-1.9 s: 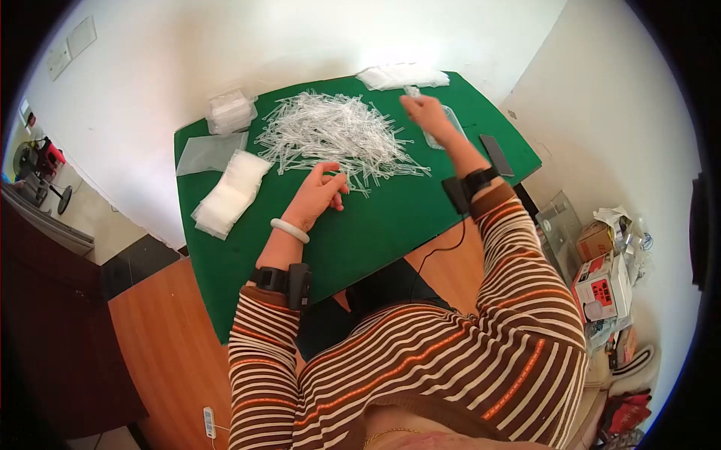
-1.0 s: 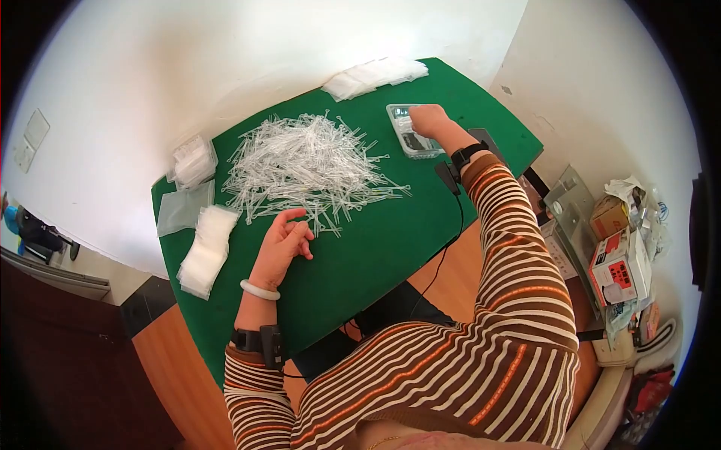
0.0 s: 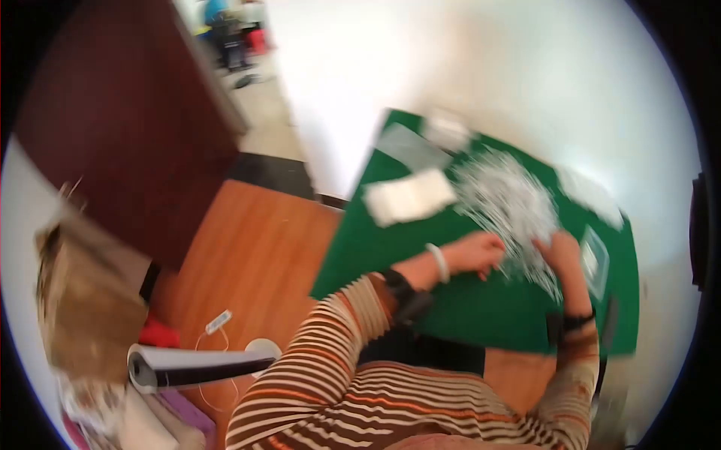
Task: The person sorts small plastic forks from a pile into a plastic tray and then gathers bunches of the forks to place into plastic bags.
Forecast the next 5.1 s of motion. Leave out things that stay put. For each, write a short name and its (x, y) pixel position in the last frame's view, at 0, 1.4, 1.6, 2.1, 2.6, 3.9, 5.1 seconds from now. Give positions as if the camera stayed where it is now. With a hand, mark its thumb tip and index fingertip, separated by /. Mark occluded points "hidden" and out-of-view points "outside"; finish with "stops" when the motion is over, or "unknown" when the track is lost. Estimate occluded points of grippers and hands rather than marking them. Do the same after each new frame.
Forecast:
bunch of clear plastic forks: hidden (546, 205) (535, 201) (488, 216) (473, 244) (494, 232) (484, 227)
left hand: (503, 257)/(504, 254) (504, 246)/(502, 256) (510, 247)/(506, 273) (477, 200)/(507, 242) (482, 210)/(492, 224) (500, 240)/(496, 242) (490, 230)/(490, 228)
right hand: (534, 243)/(553, 250) (541, 207)/(543, 204) (528, 200)/(530, 195) (494, 219)/(495, 209) (480, 249)/(483, 231) (521, 216)/(504, 218) (498, 235)/(495, 238)

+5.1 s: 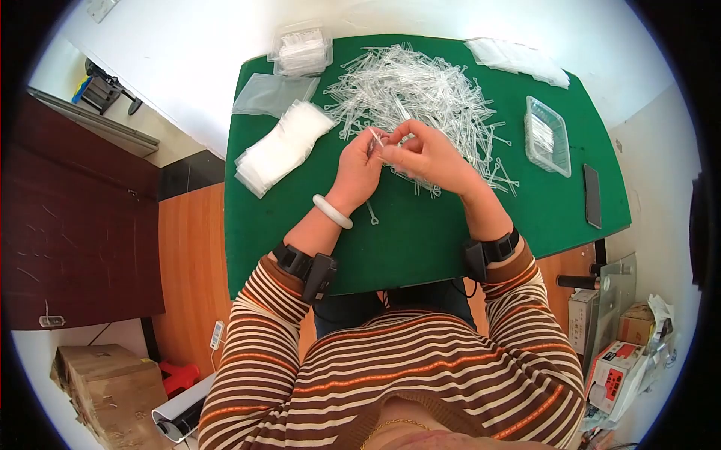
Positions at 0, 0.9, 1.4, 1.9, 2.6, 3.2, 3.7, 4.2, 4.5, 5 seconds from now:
bunch of clear plastic forks: (375, 143) (354, 141) (333, 136) (349, 139) (338, 141) (346, 141) (343, 139) (352, 138) stops
left hand: (387, 143)/(387, 140) (377, 134)/(380, 130) (343, 118)/(351, 119) (364, 123)/(374, 129) (342, 119)/(353, 129) (358, 123)/(366, 134) (357, 120)/(370, 124) (380, 136)/(380, 132) (385, 142)/(384, 138) (375, 132)/(383, 133)
right hand: (392, 148)/(393, 151) (411, 121)/(401, 130) (401, 143)/(401, 158) (402, 131)/(401, 153) (396, 156)/(389, 161) (393, 152)/(385, 163) (395, 145)/(388, 146) (401, 147)/(394, 142) (405, 152)/(398, 156) (404, 152)/(398, 159)

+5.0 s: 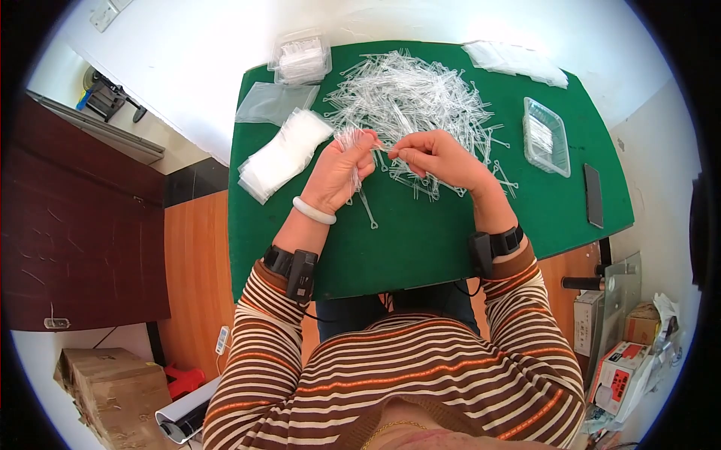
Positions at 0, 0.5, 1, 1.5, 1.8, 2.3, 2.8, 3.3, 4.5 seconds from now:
bunch of clear plastic forks: (350, 145) (352, 148) (345, 154) (371, 154) (369, 156) (376, 145) (360, 125) (366, 119) (405, 129)
left hand: (372, 138)/(380, 138) (369, 139)/(375, 149) (352, 129)/(361, 135) (382, 139)/(388, 149) (376, 140)/(386, 150) (378, 135)/(388, 150) (355, 116)/(363, 121) (363, 112)/(371, 123) (408, 119)/(408, 130)
right hand: (401, 157)/(395, 163) (393, 167)/(392, 166) (405, 131)/(405, 134) (388, 154)/(386, 161) (387, 151)/(385, 160) (369, 214)/(396, 196) (389, 191)/(402, 184) (402, 192)/(416, 190) (406, 160)/(418, 163)

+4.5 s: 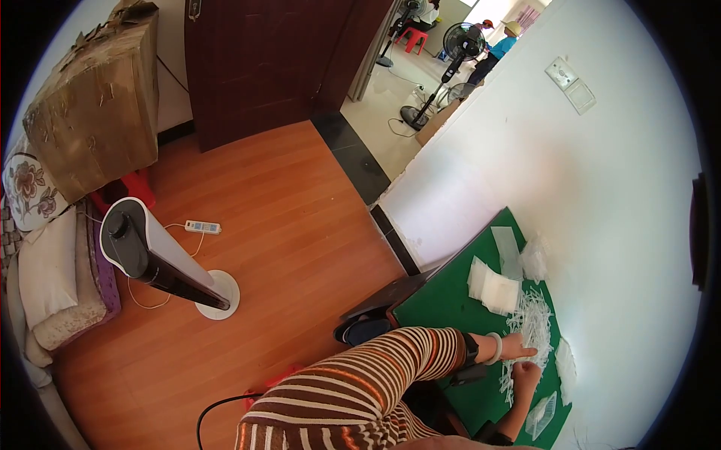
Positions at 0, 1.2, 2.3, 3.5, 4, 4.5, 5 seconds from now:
bunch of clear plastic forks: (527, 352) (534, 353) (527, 353) (523, 328) (528, 349) stops
left hand: (532, 350)/(519, 350) (537, 359)/(527, 353) (530, 355)/(525, 351) (527, 317)/(526, 330) (532, 340)/(529, 347) (525, 361)/(515, 369) (526, 355)/(517, 364)
right hand: (515, 364)/(514, 370) (501, 363)/(506, 356) (498, 361)/(503, 358) (513, 350)/(507, 345) (540, 346)/(532, 355) (546, 344)/(539, 345) (531, 351)/(530, 347)

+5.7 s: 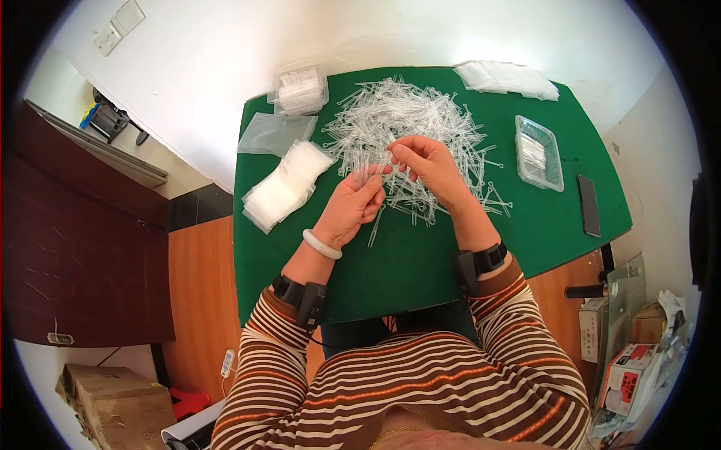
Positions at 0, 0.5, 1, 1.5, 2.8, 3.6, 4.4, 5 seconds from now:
bunch of clear plastic forks: (366, 172) (375, 176) (370, 172) (342, 165) (363, 167) (368, 167) (374, 174) (381, 184)
left hand: (378, 176)/(392, 175) (383, 181)/(400, 187) (379, 178)/(395, 188) (351, 161)/(363, 171) (376, 174)/(386, 180) (376, 175)/(392, 184) (378, 178)/(401, 188) (388, 189)/(405, 199)
right hand: (395, 151)/(389, 149) (393, 159)/(391, 158) (417, 135)/(417, 134) (367, 186)/(362, 180) (387, 161)/(387, 157) (389, 156)/(387, 151) (390, 163)/(381, 159) (404, 144)/(403, 143)

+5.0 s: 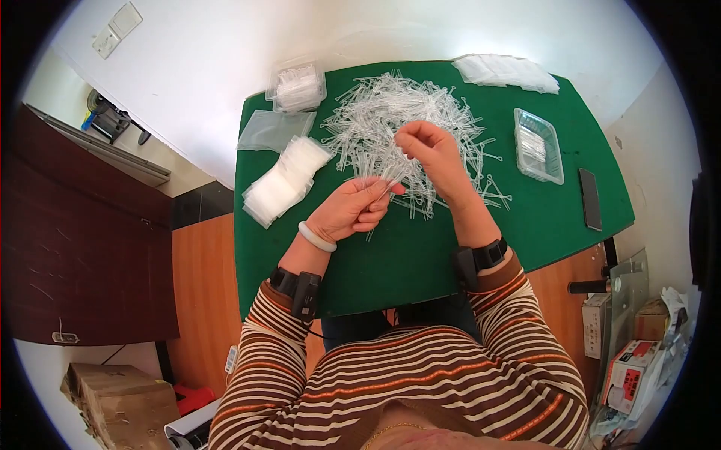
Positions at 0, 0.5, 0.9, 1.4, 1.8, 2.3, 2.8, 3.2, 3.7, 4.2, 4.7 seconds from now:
bunch of clear plastic forks: (377, 178) (343, 160) (339, 156) (372, 172) (368, 166) (360, 166) (362, 168) (362, 168) (359, 169) (359, 167) (351, 161)
left hand: (384, 183)/(402, 192) (357, 160)/(372, 164) (349, 154)/(360, 155) (375, 170)/(379, 178) (369, 168)/(375, 173) (368, 166)/(374, 164) (369, 166)/(376, 164) (368, 166)/(374, 164) (371, 168)/(375, 168) (371, 167)/(374, 167) (366, 165)/(372, 167)
right hand: (399, 138)/(398, 136) (381, 155)/(382, 152) (362, 182)/(363, 170) (380, 159)/(375, 154) (383, 160)/(374, 141) (383, 157)/(381, 146) (385, 157)/(383, 156) (386, 155)/(385, 152) (400, 139)/(399, 134) (392, 150)/(391, 152) (416, 125)/(414, 128)

